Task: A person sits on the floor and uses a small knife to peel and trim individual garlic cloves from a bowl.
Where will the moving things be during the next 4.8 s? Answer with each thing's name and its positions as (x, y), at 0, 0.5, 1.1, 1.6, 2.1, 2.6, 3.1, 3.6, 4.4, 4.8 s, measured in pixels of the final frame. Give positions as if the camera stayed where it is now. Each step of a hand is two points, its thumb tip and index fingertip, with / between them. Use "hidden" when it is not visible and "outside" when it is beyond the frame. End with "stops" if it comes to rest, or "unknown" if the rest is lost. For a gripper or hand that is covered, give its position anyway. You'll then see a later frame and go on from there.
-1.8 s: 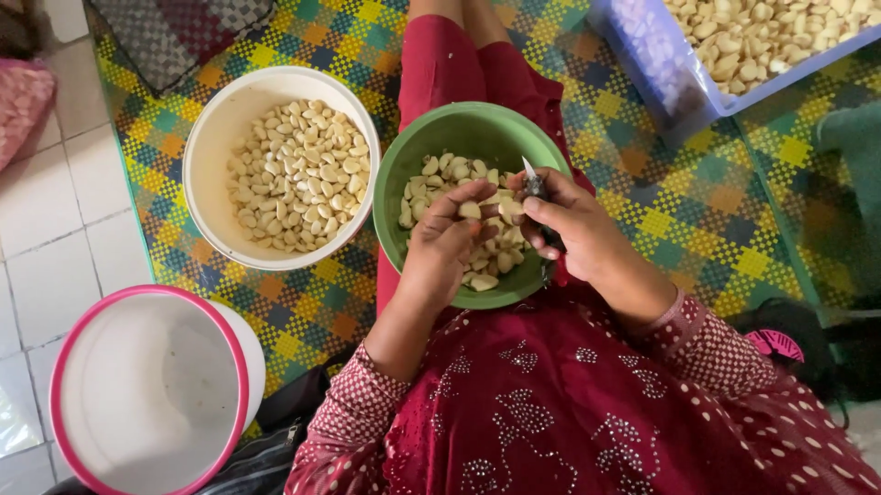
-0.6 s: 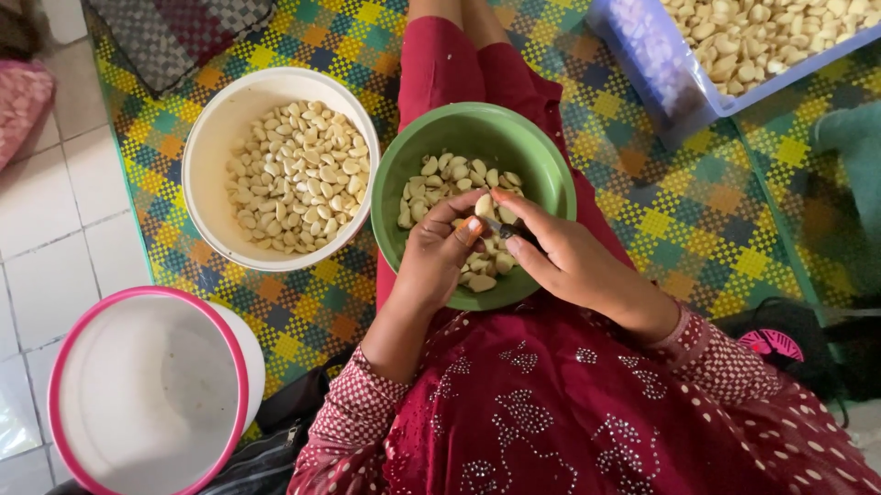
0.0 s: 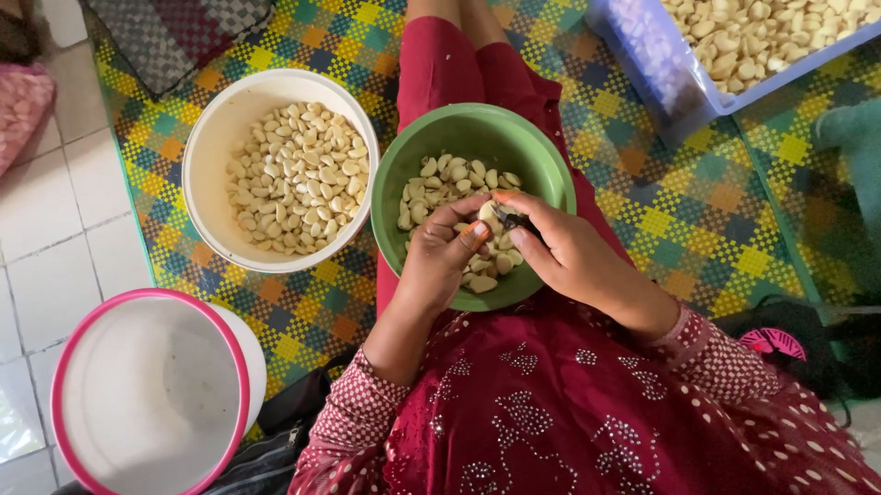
small black-handled knife: (511, 220) (514, 223) (522, 206) (515, 214) (506, 219) (509, 217) (510, 216) (512, 224) (505, 233) (502, 225)
pale garlic clove: (489, 212) (488, 215) (499, 223) (300, 157) hidden hidden hidden hidden hidden hidden
pale garlic clove: hidden hidden hidden hidden (374, 200) (466, 219) (406, 193) (454, 209) (479, 219) (480, 222)
left hand: (483, 224)/(484, 198) (483, 227)/(480, 210) (495, 234)/(492, 215) (296, 172)/(295, 146) (388, 212)/(353, 149) (482, 239)/(473, 197) (419, 208)/(404, 174) (463, 223)/(444, 196) (488, 233)/(472, 213) (487, 232)/(476, 213)
right hand: (513, 234)/(497, 196) (513, 236)/(497, 199) (523, 217)/(505, 187) (526, 221)/(508, 194) (512, 222)/(496, 189) (518, 224)/(498, 192) (523, 226)/(503, 194) (517, 236)/(499, 193) (506, 242)/(490, 204) (505, 238)/(494, 208)

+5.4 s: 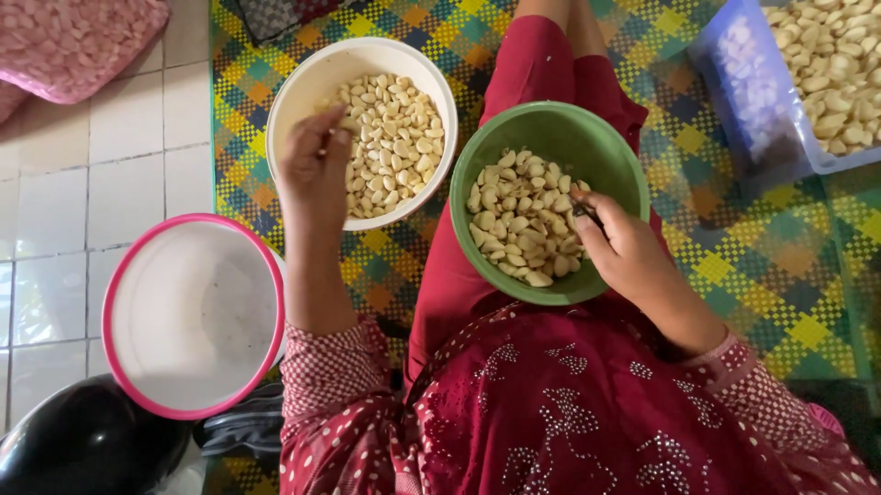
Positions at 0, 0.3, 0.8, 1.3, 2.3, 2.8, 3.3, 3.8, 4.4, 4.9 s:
small black-handled knife: (582, 210) (572, 218) (612, 216) (683, 189) (729, 213) (718, 225) (709, 225) (715, 208) (689, 176) (681, 195)
green plastic bowl of garlic: (549, 202) (549, 202) (550, 201) (548, 201) (590, 216) (587, 221) (583, 221) (588, 217) (579, 213) (595, 205)
pale garlic clove: hidden hidden hidden hidden hidden hidden hidden (646, 181) (601, 185) (599, 185)
left hand: (338, 131)/(340, 107) (331, 150)/(315, 125) (475, 209)/(449, 157) (465, 222)/(444, 168) (504, 227)/(485, 175) (648, 230)/(667, 233) (665, 231)/(668, 222) (626, 184)/(643, 162) (594, 190)/(599, 166) (591, 192)/(595, 166)
right hand: (582, 223)/(574, 199) (568, 232)/(568, 195) (595, 223)/(604, 221) (665, 189)/(670, 178) (709, 210)/(718, 192) (688, 221)/(709, 200) (687, 219)/(705, 201) (693, 205)/(725, 170) (667, 189)/(695, 145) (685, 207)/(675, 169)

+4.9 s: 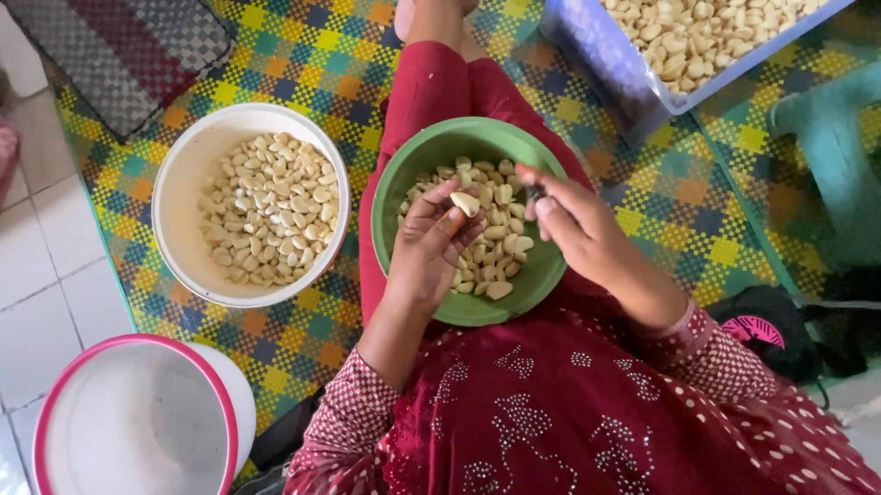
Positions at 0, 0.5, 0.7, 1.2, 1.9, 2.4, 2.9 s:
small black-handled knife: (534, 195) (491, 227) (493, 226) (491, 220) (500, 203) (502, 206) (516, 217)
pale garlic clove: (465, 203) (462, 204) (463, 207) (466, 210) (457, 211) (214, 216) hidden
left hand: (459, 213)/(456, 187) (465, 217)/(457, 191) (468, 217)/(458, 193) (473, 219)/(465, 197) (466, 224)/(456, 196) (220, 227)/(222, 201) (269, 196)/(269, 187)
right hand: (542, 205)/(521, 173) (501, 238)/(482, 199) (501, 236)/(484, 201) (497, 231)/(485, 203) (508, 205)/(494, 183) (513, 213)/(496, 194) (526, 224)/(507, 202)

